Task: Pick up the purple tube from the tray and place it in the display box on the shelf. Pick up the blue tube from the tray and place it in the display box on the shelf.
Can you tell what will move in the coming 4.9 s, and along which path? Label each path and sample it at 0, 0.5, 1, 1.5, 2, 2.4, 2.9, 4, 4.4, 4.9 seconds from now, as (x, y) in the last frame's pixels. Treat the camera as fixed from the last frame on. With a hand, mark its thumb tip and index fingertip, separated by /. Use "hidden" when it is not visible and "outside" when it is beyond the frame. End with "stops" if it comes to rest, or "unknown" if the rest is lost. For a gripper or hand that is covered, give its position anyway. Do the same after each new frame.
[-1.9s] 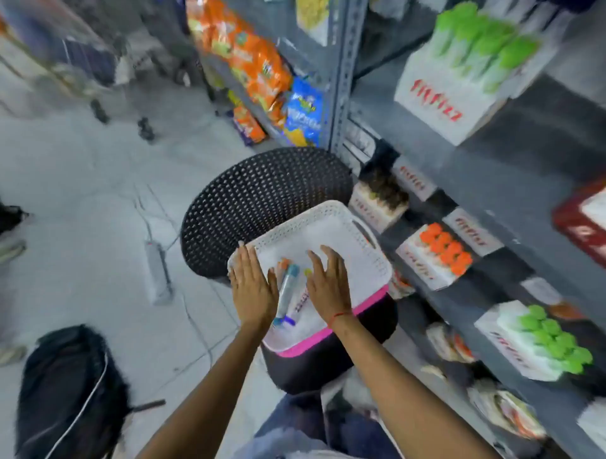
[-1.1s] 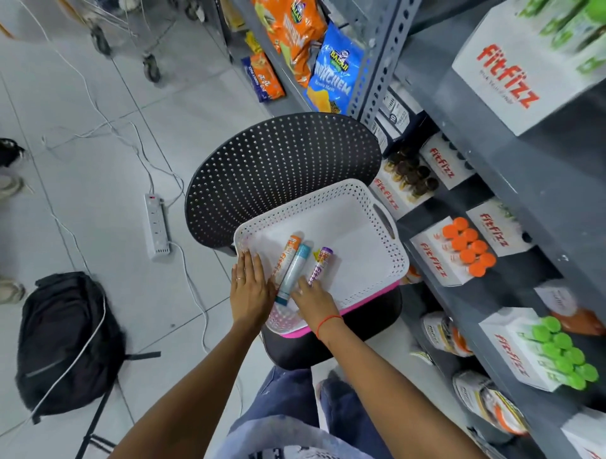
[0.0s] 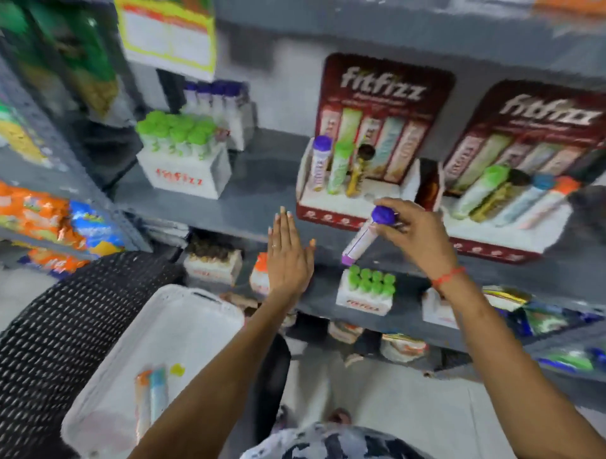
purple-capped tube: (366, 236) (569, 202) (556, 167) (546, 188) (537, 194) (540, 195) (543, 193) (571, 183) stops
blue-capped tube: (158, 396) (158, 396) (158, 396) (158, 396) (158, 396) (158, 396) (158, 396) (158, 396) (187, 335) (167, 356)
left hand: (309, 243)/(288, 217) (396, 264)/(391, 240) (387, 256)/(383, 231) (393, 254)/(383, 229) (392, 254)/(383, 227) (395, 254)/(383, 229) (395, 253)/(383, 228) (347, 232)/(334, 207) (178, 357)/(159, 350) (142, 398)/(127, 385)
right hand: (375, 229)/(376, 206) (573, 193)/(586, 167) (560, 149)/(576, 124) (543, 170)/(552, 156) (527, 167)/(535, 161) (524, 175)/(537, 164) (533, 184)/(535, 159) (386, 212)/(394, 194) (199, 356)/(196, 339) (181, 391)/(175, 382)

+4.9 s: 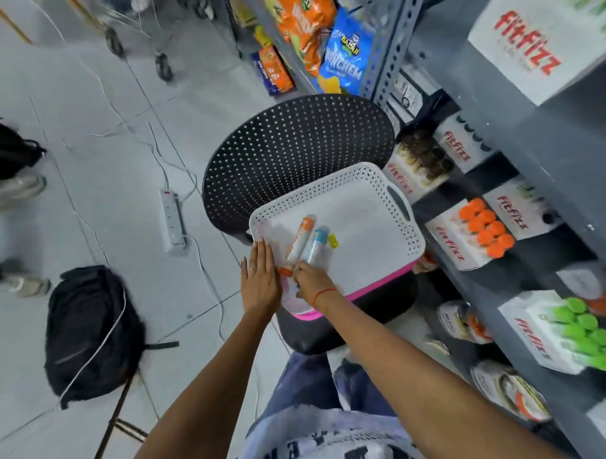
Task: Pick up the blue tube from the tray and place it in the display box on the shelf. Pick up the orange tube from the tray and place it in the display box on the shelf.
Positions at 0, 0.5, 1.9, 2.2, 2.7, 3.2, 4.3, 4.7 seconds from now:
blue-capped tube: (314, 250) (362, 254) outside outside outside hidden hidden hidden
left hand: (272, 265)/(263, 244) (318, 250)/(304, 225) outside outside outside outside (274, 268)/(263, 240) (269, 268)/(253, 244)
right hand: (300, 280)/(296, 268) (376, 254)/(371, 239) outside outside outside outside (294, 270)/(297, 261) (301, 274)/(295, 264)

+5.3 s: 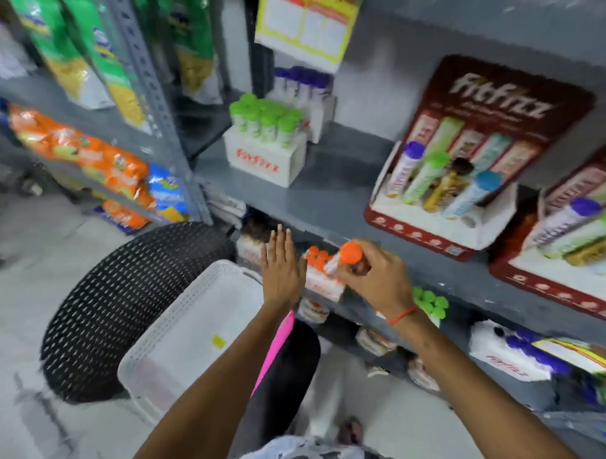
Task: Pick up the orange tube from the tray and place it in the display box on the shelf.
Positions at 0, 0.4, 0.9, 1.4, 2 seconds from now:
orange-capped tube: (341, 258) (596, 201) (590, 205) (562, 214) (554, 216)
left hand: (302, 256)/(286, 236) (392, 221)/(373, 200) (422, 229)/(399, 199) stops
right hand: (342, 262)/(348, 252) (584, 175)/(586, 177) (589, 193)/(600, 183) (575, 201)/(583, 187) (575, 208)/(596, 173)

